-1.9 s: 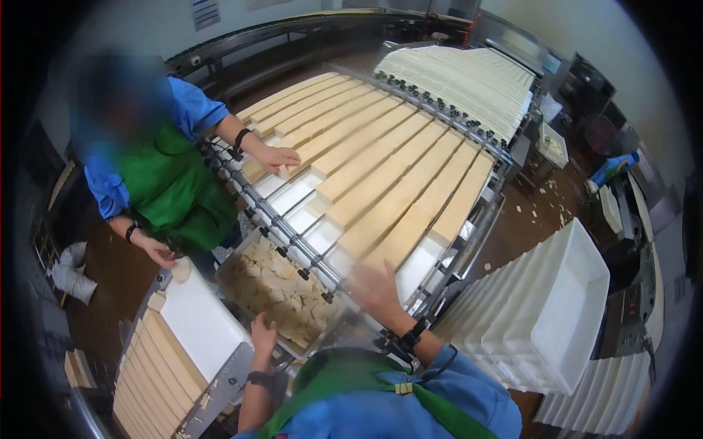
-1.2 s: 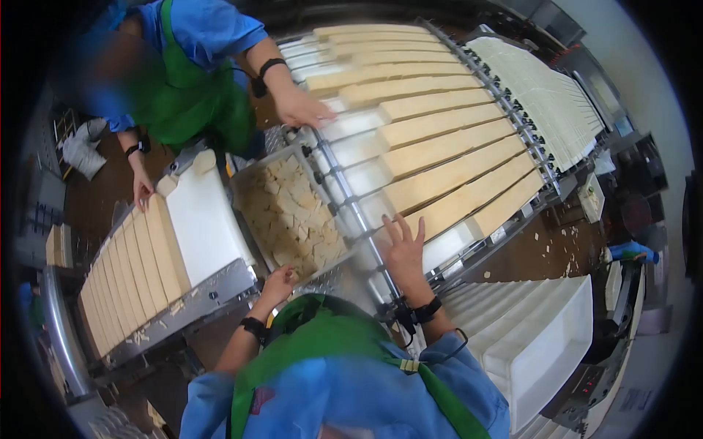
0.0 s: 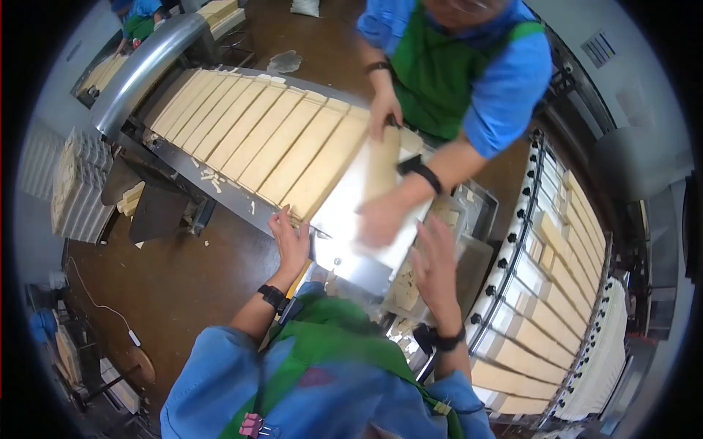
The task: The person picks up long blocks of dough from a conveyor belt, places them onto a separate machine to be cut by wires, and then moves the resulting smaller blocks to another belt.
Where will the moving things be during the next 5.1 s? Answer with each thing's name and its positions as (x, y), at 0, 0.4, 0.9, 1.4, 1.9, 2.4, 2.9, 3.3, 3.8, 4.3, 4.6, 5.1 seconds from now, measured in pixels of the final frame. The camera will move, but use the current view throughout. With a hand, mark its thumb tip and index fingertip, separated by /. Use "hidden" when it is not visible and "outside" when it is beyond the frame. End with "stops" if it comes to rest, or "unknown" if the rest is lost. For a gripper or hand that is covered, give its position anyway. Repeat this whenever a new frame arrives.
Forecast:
long dough block: (326, 168) (329, 160) (332, 160) (384, 194) (489, 331) (463, 397) (484, 404) (485, 401) (498, 403) stops
long dough block: (301, 155) (301, 155) (301, 155) (301, 155) (301, 155) (301, 155) (301, 155) (301, 155) (301, 155) (349, 170) (351, 169) (391, 202)
left hand: (308, 226)/(293, 209) (313, 209)/(291, 187) (319, 210)/(297, 185) (344, 225)/(338, 187) (443, 311)/(471, 290) (446, 408)/(469, 391) (461, 398)/(475, 378) (458, 381)/(475, 373) (394, 257)/(394, 235) (333, 224)/(312, 197) (338, 224)/(318, 196) (360, 234)/(350, 199)
right hand: (414, 253)/(420, 225) (346, 128)/(359, 111) (353, 124)/(363, 119) (418, 179)/(431, 180) (520, 350)/(529, 358) (499, 401)/(497, 402) (473, 400)/(491, 398) (453, 394)/(478, 390) (451, 287)/(472, 265) (372, 133)/(382, 125) (372, 137)/(383, 133) (428, 182)/(440, 184)

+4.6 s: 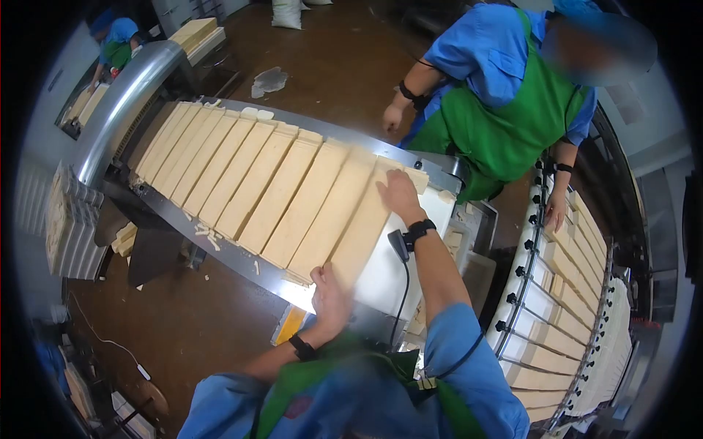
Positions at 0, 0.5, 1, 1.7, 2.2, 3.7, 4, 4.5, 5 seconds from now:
long dough block: (361, 228) (388, 251) (523, 291) (533, 295) (553, 309) stops
small dough offcut: hidden hidden hidden hidden (524, 282) (394, 305) stops
left hand: (353, 289)/(329, 263) (374, 292)/(362, 259) (505, 299)/(530, 280) (545, 301)/(555, 279) (534, 288)/(547, 278) (429, 355)/(439, 344) (425, 355)/(434, 344) (425, 349)/(433, 335) (366, 306)/(356, 288)
right hand: (379, 185)/(390, 178) (440, 231)/(452, 231) (564, 299)/(568, 302) (558, 301)/(565, 308) (540, 296)/(555, 289) (537, 294)/(539, 291) (536, 292)/(533, 291) (529, 290)/(539, 278) (519, 273)/(535, 262)

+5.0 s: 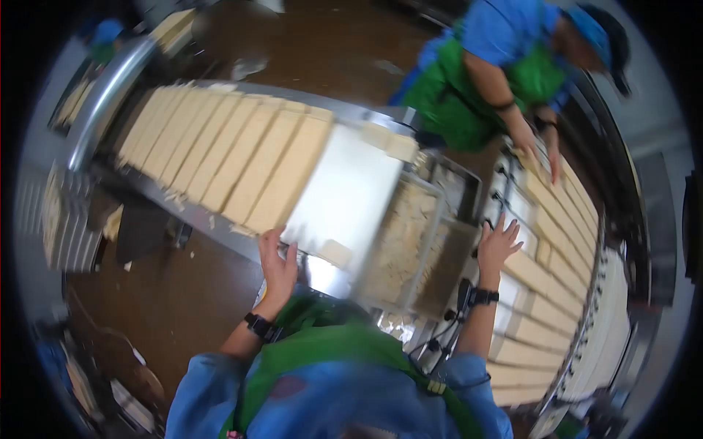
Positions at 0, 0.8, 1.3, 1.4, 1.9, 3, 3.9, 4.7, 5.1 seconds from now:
long dough block: (291, 173) (297, 170) (377, 211) (419, 226) (517, 292) (543, 316) (541, 319) stops
small dough offcut: hidden hidden hidden hidden hidden (568, 333) (483, 367) (483, 367) hidden
left hand: (298, 248)/(286, 229) (288, 221)/(262, 199) (323, 233)/(317, 200) (353, 237)/(354, 205) (483, 291)/(509, 265) (499, 278)/(521, 276) (384, 307)/(395, 298) (359, 315)/(372, 303) (355, 313)/(364, 300)
right hand: (482, 224)/(501, 212) (328, 134)/(341, 127) (410, 195)/(427, 196) (450, 217)/(465, 219) (532, 291)/(530, 299) (495, 285)/(519, 284) (491, 281)/(500, 277) (496, 282)/(501, 279) (500, 281)/(505, 280)

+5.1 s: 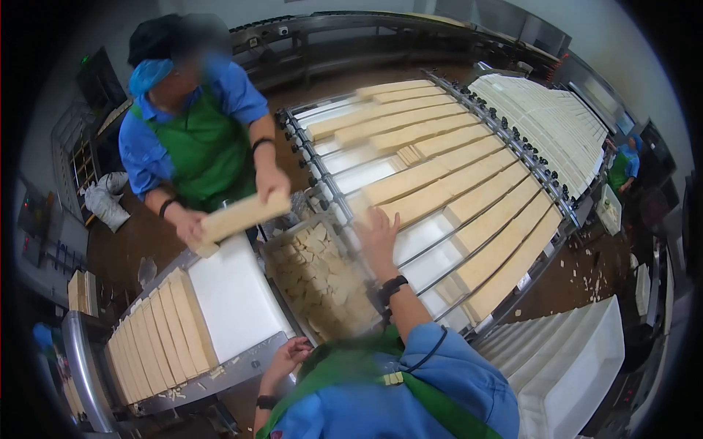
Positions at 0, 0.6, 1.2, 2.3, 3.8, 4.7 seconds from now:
long dough block: (192, 320) (192, 320) (192, 320) (192, 320) (270, 273) (415, 231)
left hand: (306, 352)/(306, 339) (307, 353)/(307, 339) (308, 353)/(308, 340) (226, 355)/(206, 361) (265, 314)/(240, 300) (387, 247)/(381, 227)
right hand: (357, 225)/(358, 220) (358, 229)/(357, 223) (358, 229)/(353, 224) (309, 240)/(304, 222) (289, 243)/(300, 229) (404, 239)/(420, 223)

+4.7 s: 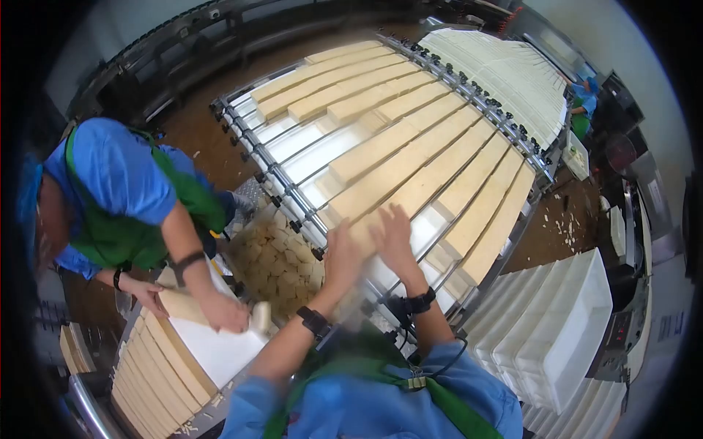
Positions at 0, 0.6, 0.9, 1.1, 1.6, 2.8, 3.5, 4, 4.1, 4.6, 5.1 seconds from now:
long dough block: (180, 357) (180, 357) (180, 357) (175, 352) (202, 332) (394, 258) (411, 240) (424, 233) (411, 245) (424, 238) (424, 238)
long dough block: hidden (170, 364) (170, 364) (170, 364) (170, 364) (170, 364) (170, 364) (170, 364) (170, 364) (170, 364) (189, 357)
left hand: (356, 242)/(346, 220) (246, 330)/(227, 317) (210, 389)/(193, 399) (209, 383)/(190, 392) (214, 373)/(190, 369) (374, 295)/(363, 267) (375, 277)/(371, 250) (280, 335)/(264, 321) (263, 356)/(250, 345) (207, 395)/(194, 402) (202, 390)/(187, 396)
right hand: (373, 227)/(388, 205) (303, 263)/(302, 233) (176, 323)/(166, 308) (153, 322)/(144, 311) (183, 290)/(189, 275) (421, 215)/(434, 217) (385, 280)/(392, 248) (355, 283)/(355, 251) (315, 295)/(309, 263) (166, 373)/(149, 358) (149, 324)/(149, 313)

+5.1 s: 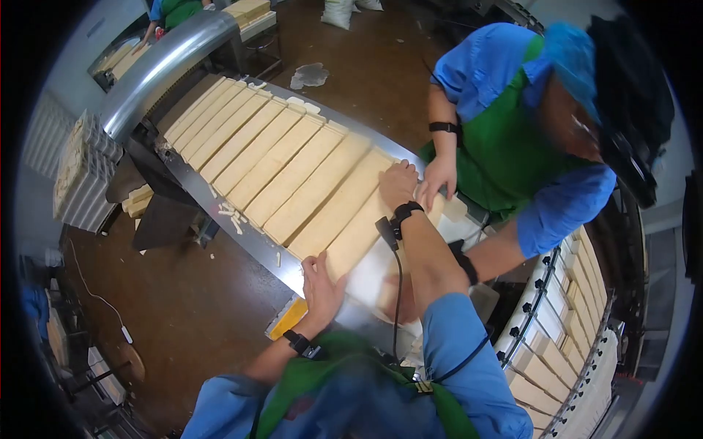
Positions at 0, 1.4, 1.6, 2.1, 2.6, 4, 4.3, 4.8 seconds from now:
long dough block: (357, 233) (480, 370) (484, 416) (472, 423) (489, 432) (496, 434) stops
small dough offcut: hidden hidden hidden hidden (479, 433) hidden (448, 341) hidden
left hand: (345, 277)/(323, 252) (455, 369)/(482, 351) (469, 418)/(495, 406) (473, 437)/(488, 424) (481, 432)/(495, 425) (412, 375)/(421, 370) stops
right hand: (385, 175)/(397, 172) (516, 388)/(520, 392) (514, 431)/(513, 433) (503, 425)/(502, 430) (481, 435)/(496, 433) (472, 429)/(482, 428) stops

